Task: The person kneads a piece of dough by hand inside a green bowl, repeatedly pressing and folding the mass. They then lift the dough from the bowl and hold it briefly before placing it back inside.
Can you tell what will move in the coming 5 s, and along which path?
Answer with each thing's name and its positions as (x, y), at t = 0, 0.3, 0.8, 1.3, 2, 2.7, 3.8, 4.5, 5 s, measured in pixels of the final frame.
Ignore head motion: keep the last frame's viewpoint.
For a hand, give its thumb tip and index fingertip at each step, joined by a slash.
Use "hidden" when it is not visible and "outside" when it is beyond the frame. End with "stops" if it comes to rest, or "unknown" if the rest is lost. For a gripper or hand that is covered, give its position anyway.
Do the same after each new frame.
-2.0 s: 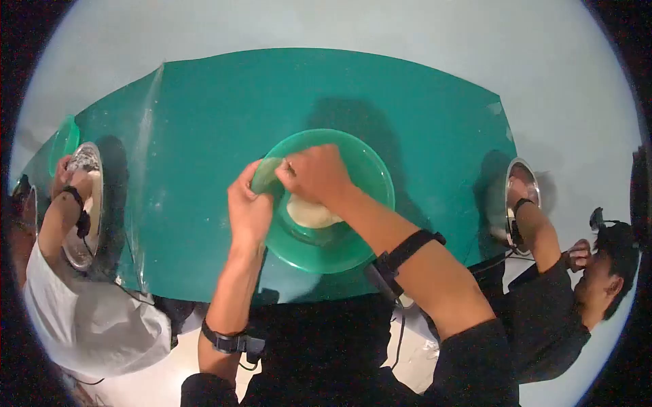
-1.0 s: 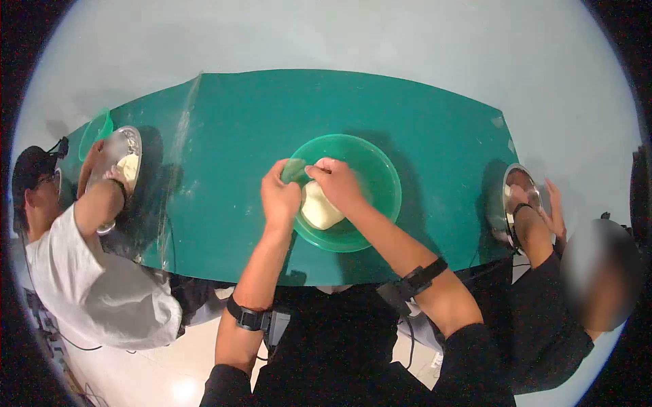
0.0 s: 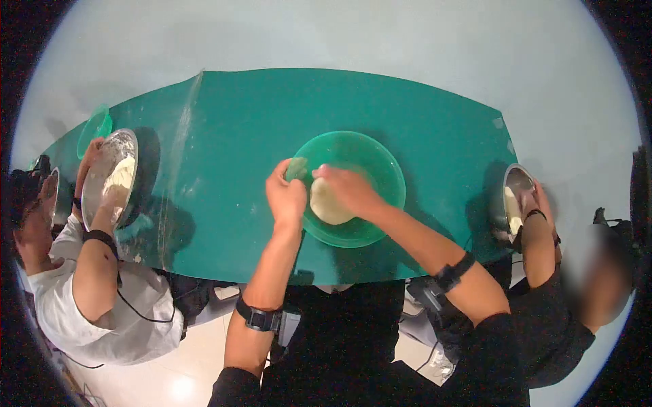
pale dough ball: (332, 200) (339, 209) (330, 204) (337, 199) (345, 205) (320, 215) (325, 211) (319, 211) (330, 194)
green plastic bowl: (347, 189) (349, 190) (345, 193) (348, 192) (346, 200) (336, 202) (341, 196) (341, 204) (343, 194)
left hand: (296, 184)/(301, 161) (296, 182)/(300, 162) (300, 182)/(301, 165) (297, 184)/(299, 166) (296, 183)/(301, 171) (286, 194)/(291, 173) (288, 191)/(294, 173) (293, 201)/(297, 182) (293, 189)/(298, 173)
right hand: (318, 178)/(320, 174) (326, 175)/(328, 175) (307, 179)/(314, 173) (327, 160)/(332, 168) (336, 191)/(332, 191) (299, 208)/(307, 196) (309, 199)/(313, 187) (306, 191)/(307, 178) (330, 166)/(338, 174)

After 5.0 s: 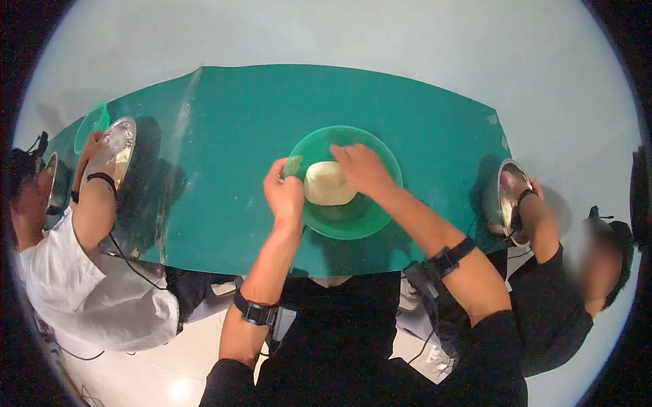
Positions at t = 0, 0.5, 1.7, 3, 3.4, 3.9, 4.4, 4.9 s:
pale dough ball: (330, 183) (321, 189) (308, 177) (346, 208) (339, 197) (316, 193) (312, 208) (333, 203)
green plastic bowl: (344, 183) (343, 184) (330, 173) (334, 196) (334, 189) stops
left hand: (293, 177)/(299, 161) (292, 179)/(295, 165) (286, 177)/(289, 161) (295, 163)/(303, 163) (288, 163)/(298, 157) (290, 168)/(300, 159) (281, 175)/(289, 166) (284, 172)/(291, 164)
right hand: (331, 154)/(339, 163) (322, 164)/(329, 171) (307, 149)/(312, 143) (304, 193)/(316, 197) (314, 144)/(322, 159) (324, 151)/(333, 170) (295, 182)/(316, 188) (315, 163)/(322, 177)

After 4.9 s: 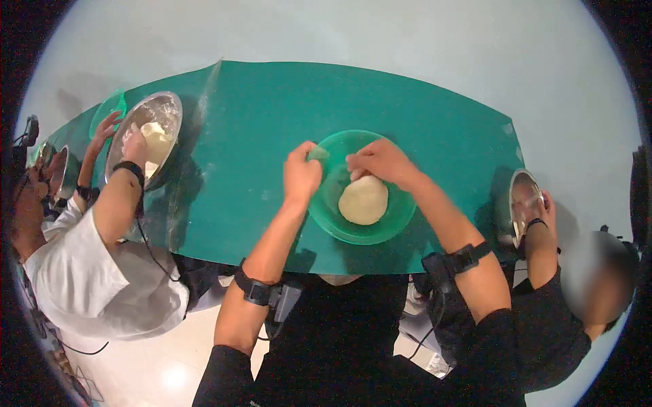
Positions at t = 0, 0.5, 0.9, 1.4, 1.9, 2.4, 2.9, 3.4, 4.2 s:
pale dough ball: (363, 199) (361, 213) (357, 196) (365, 197) (354, 193) (359, 195) (351, 205) (354, 190) (364, 183)
right hand: (349, 156)/(353, 172) (339, 202)/(346, 201) (347, 187)/(331, 170) (346, 162)/(350, 177) (328, 167)/(341, 170) (335, 170)/(336, 168) (331, 198)/(339, 187) (335, 162)/(343, 160) (361, 162)/(361, 164)

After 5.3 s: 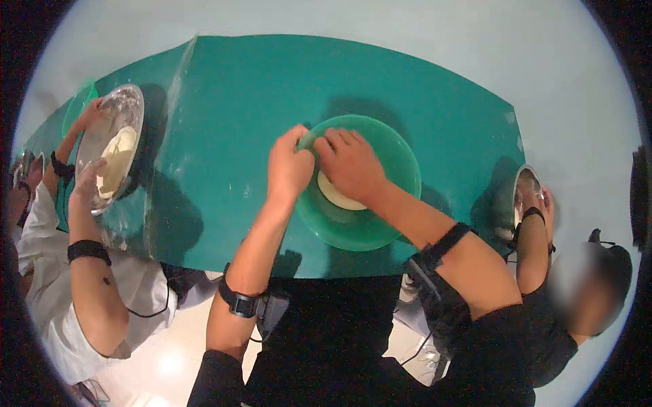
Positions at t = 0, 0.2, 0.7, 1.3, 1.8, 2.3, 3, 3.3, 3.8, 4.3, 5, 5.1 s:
pale dough ball: (342, 188) (345, 185) (355, 202) (337, 174) (357, 189) (334, 192) (328, 185) (328, 203) (323, 197) (323, 201) (336, 200) (343, 203)
green plastic bowl: (357, 183) (361, 182) (360, 181) (356, 174) (367, 185) (346, 182) (343, 173) (344, 183) (337, 178) (339, 176) (346, 175) (346, 175)
left hand: (301, 154)/(308, 147) (304, 150)/(313, 143) (305, 148)/(312, 130) (305, 153)/(321, 132) (315, 157)/(331, 137) (293, 160)/(304, 144) (287, 152)/(296, 136) (289, 159)/(296, 146) (283, 153)/(291, 141) (284, 156)/(291, 141) (293, 152)/(298, 138) (294, 151)/(298, 137)
right hand: (324, 162)/(322, 148) (331, 147)/(336, 137) (337, 184)/(345, 176) (316, 150)/(325, 147) (341, 184)/(346, 167) (325, 182)/(348, 171) (324, 180)/(332, 157) (330, 179)/(341, 171) (301, 170)/(306, 172) (296, 183)/(300, 174) (322, 187)/(326, 179) (331, 189)/(345, 188)

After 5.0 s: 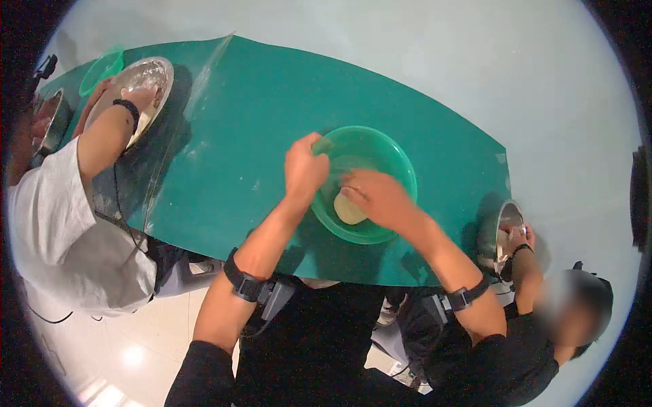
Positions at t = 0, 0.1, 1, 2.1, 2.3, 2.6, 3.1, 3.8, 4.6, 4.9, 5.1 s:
pale dough ball: (352, 205) (358, 209) (354, 182) (356, 203) (359, 192) (361, 188) (361, 198) (368, 214) (344, 192) (358, 202) (353, 208)
green plastic bowl: (363, 185) (362, 184) (364, 171) (370, 179) (368, 179) (369, 181) (357, 188) (371, 192) (365, 179) (369, 181) (373, 185)
right hand: (343, 190)/(346, 184) (351, 194)/(360, 195) (332, 148)/(346, 157) (340, 190)/(337, 174) (343, 162)/(341, 149) (349, 158)/(356, 148) (358, 192)/(360, 172) (376, 171)/(355, 185) (323, 175)/(327, 163) (352, 165)/(346, 171) (331, 196)/(341, 185)

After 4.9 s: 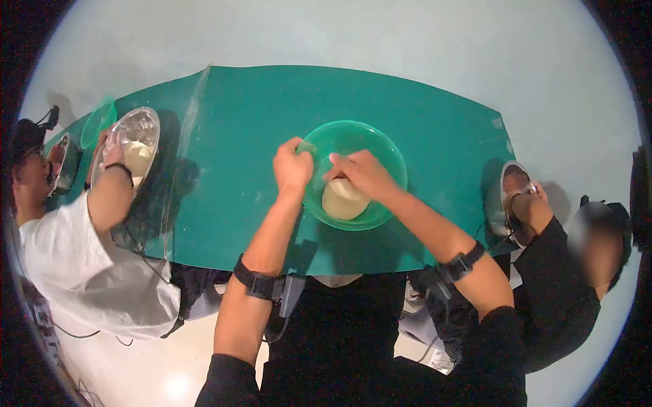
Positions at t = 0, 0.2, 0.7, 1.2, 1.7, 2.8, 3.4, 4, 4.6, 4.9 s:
pale dough ball: (345, 197) (343, 204) (333, 188) (344, 196) (336, 190) (353, 192) (338, 199) (335, 178) (342, 176) hidden
green plastic bowl: (352, 176) (357, 178) (348, 168) (345, 168) (343, 164) (347, 174) (347, 173) (349, 163) (351, 156) (349, 153)
left hand: (303, 155)/(307, 147) (305, 157)/(310, 149) (302, 151)/(304, 146) (295, 151)/(297, 144) (296, 146)/(297, 142) (294, 159)/(298, 151) (296, 155)/(302, 146) (307, 138)/(305, 126) (300, 145)/(302, 128) (299, 143)/(302, 127)
right hand: (331, 165)/(329, 172) (320, 197)/(328, 185) (310, 168)/(318, 165) (325, 176)/(336, 186) (303, 170)/(301, 162) (359, 184)/(348, 173) (318, 191)/(323, 177) (316, 146)/(324, 137) (332, 163)/(345, 171) (315, 172)/(323, 161)

